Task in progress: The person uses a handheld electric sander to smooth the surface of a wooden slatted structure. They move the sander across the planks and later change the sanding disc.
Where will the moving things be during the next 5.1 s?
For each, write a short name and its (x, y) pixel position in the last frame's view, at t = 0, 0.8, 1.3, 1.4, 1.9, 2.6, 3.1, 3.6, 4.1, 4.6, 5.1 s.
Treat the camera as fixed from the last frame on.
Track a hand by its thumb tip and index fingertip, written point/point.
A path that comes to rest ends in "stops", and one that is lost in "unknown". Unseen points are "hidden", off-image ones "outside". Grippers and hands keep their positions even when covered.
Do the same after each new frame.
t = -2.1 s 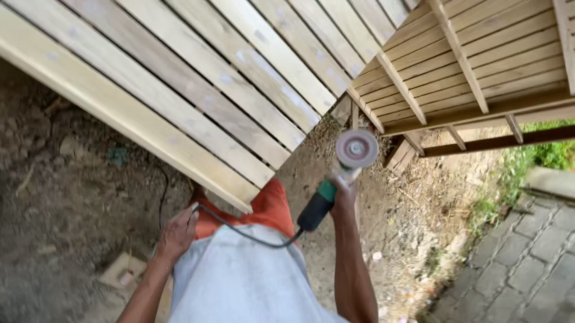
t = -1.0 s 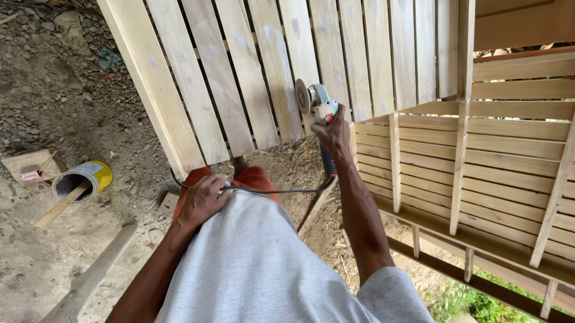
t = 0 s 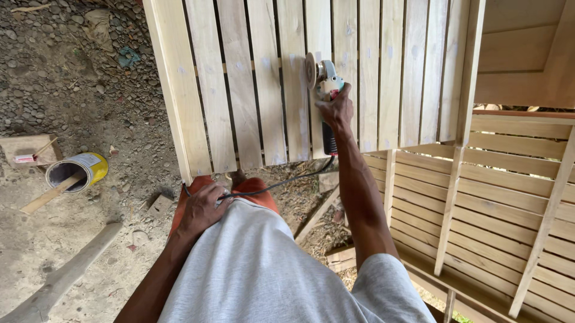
green and black corded disc sander: (329, 93) (332, 130) (325, 187) (319, 187) (318, 193) (318, 171) (316, 154) (316, 135) (311, 131) (309, 138) (310, 138)
left hand: (231, 199)/(224, 191) (229, 200)/(224, 193) (230, 206)/(228, 201) (230, 208)/(226, 201) (230, 213)/(227, 208) (222, 211)/(221, 207) (219, 210)/(216, 205) stops
right hand: (319, 103)/(341, 89) (323, 141)/(346, 124) (313, 193)/(336, 176) (308, 196)/(332, 179) (306, 200)/(329, 185) (306, 180)/(330, 164) (306, 162)/(329, 146) (307, 146)/(330, 129) (303, 144)/(326, 126) (302, 150)/(324, 132) (302, 150)/(323, 134)

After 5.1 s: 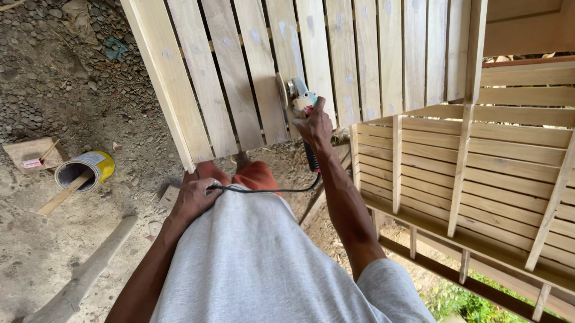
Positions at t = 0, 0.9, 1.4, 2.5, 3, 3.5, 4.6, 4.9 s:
green and black corded disc sander: (305, 107) (304, 127) (305, 130) (295, 133) (286, 111) (277, 88) (342, 181) (361, 196)
left hand: (223, 189)/(219, 183) (221, 190)/(217, 185) (223, 187)/(217, 184) (214, 190)/(210, 184) (209, 186)/(206, 181) (207, 182)/(205, 181) (269, 190)/(283, 179) (297, 205)/(308, 194)
right hand: (297, 120)/(317, 101) (295, 140)/(315, 124) (294, 142)/(317, 122) (288, 145)/(308, 127) (279, 125)/(298, 105) (271, 101)/(289, 85) (341, 173)/(349, 168) (360, 186)/(366, 183)

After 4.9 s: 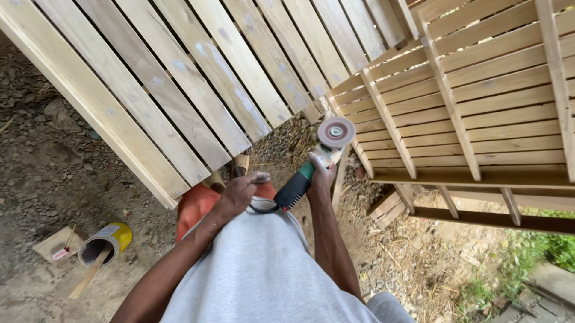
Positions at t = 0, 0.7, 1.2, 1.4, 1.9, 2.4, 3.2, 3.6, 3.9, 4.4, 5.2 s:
green and black corded disc sander: (316, 163) (334, 128) (304, 97) (312, 88) (314, 80) (306, 73) (314, 86) (296, 99) (323, 88) (356, 83) (348, 83)
left hand: (256, 185)/(266, 174) (315, 172)/(302, 169) (168, 93)/(114, 102) (169, 92)/(113, 97) (170, 91)/(115, 94) (171, 95)/(116, 97) (172, 96)/(119, 98) (170, 96)/(117, 102) (170, 97)/(114, 102) (171, 102)/(120, 107) (179, 97)/(126, 101)
right hand: (311, 154)/(318, 151) (327, 131)/(335, 119) (298, 110)/(313, 79) (307, 102)/(321, 75) (308, 96)/(319, 67) (303, 88)/(312, 58) (310, 102)/(321, 75) (294, 112)/(302, 82) (317, 105)/(333, 82) (342, 92)/(363, 75) (341, 98)/(362, 76)

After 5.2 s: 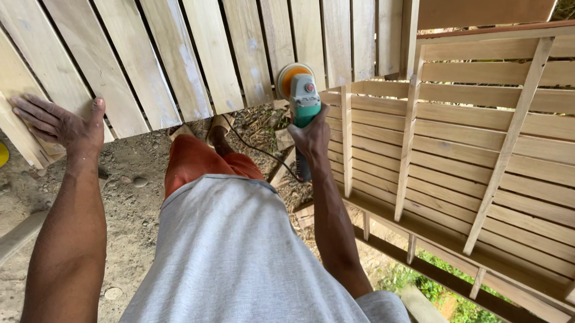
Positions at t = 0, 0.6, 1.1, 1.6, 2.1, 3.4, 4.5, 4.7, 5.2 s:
green and black corded disc sander: (305, 112) (312, 112) (283, 120) (273, 129) (279, 138) (322, 113) outside outside outside
left hand: (102, 102)/(27, 100) (98, 106)/(22, 107) (86, 131)/(5, 140) (84, 167)/(2, 183) (87, 178)/(12, 199) (95, 168)/(18, 186) (73, 85)/outside stops
right hand: (296, 127)/(320, 106) (297, 123)/(323, 108) (270, 136)/(296, 115) (261, 143)/(287, 122) (268, 154)/(291, 131) (305, 122)/(333, 111) outside outside outside

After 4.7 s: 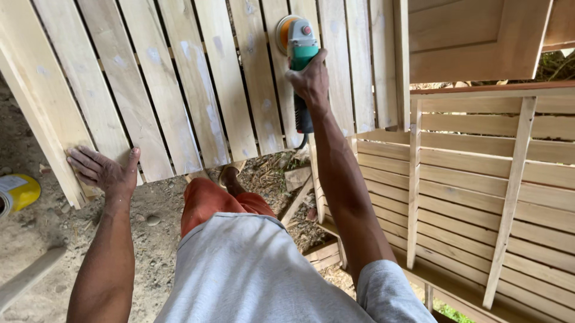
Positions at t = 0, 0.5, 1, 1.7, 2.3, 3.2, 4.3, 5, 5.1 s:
green and black corded disc sander: (304, 59) (297, 48) (280, 56) (274, 30) (291, 43) (336, 59) (357, 46) (359, 47) (351, 53)
left hand: (139, 149)/(76, 148) (141, 147)/(77, 149) (145, 148)/(84, 147) (146, 147)/(85, 146) (148, 152)/(90, 151) (148, 144)/(89, 143) (152, 148)/(93, 147) (151, 136)/(92, 132) (152, 137)/(94, 133)
right hand: (291, 68)/(315, 55) (286, 60)/(310, 41) (271, 66)/(292, 49) (263, 42)/(287, 23) (281, 59)/(304, 38) (325, 67)/(351, 50) (345, 54)/(372, 40) (345, 56)/(373, 43) (337, 66)/(364, 51)

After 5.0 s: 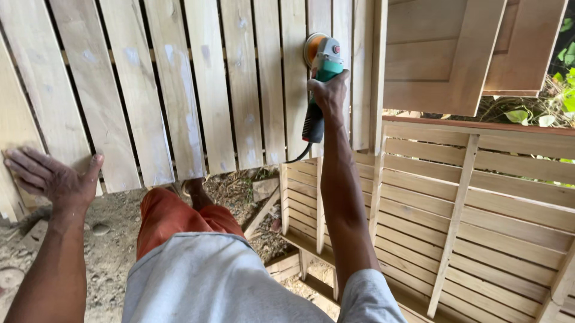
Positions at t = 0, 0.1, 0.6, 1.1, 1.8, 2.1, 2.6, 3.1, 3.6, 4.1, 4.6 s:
green and black corded disc sander: (325, 75) (317, 80) (336, 80) (358, 78) (300, 225) (205, 251) outside outside outside outside outside
left hand: (101, 158)/(22, 155) (103, 160)/(24, 156) (103, 165)/(26, 163) (100, 168)/(20, 164) (81, 202)/outside (63, 263)/(27, 222) outside outside outside outside outside
right hand: (312, 83)/(337, 72) (304, 91)/(329, 79) (323, 84)/(346, 74) (346, 82)/(370, 76) (303, 216)/(302, 211) (211, 238)/(200, 224) outside outside outside outside outside

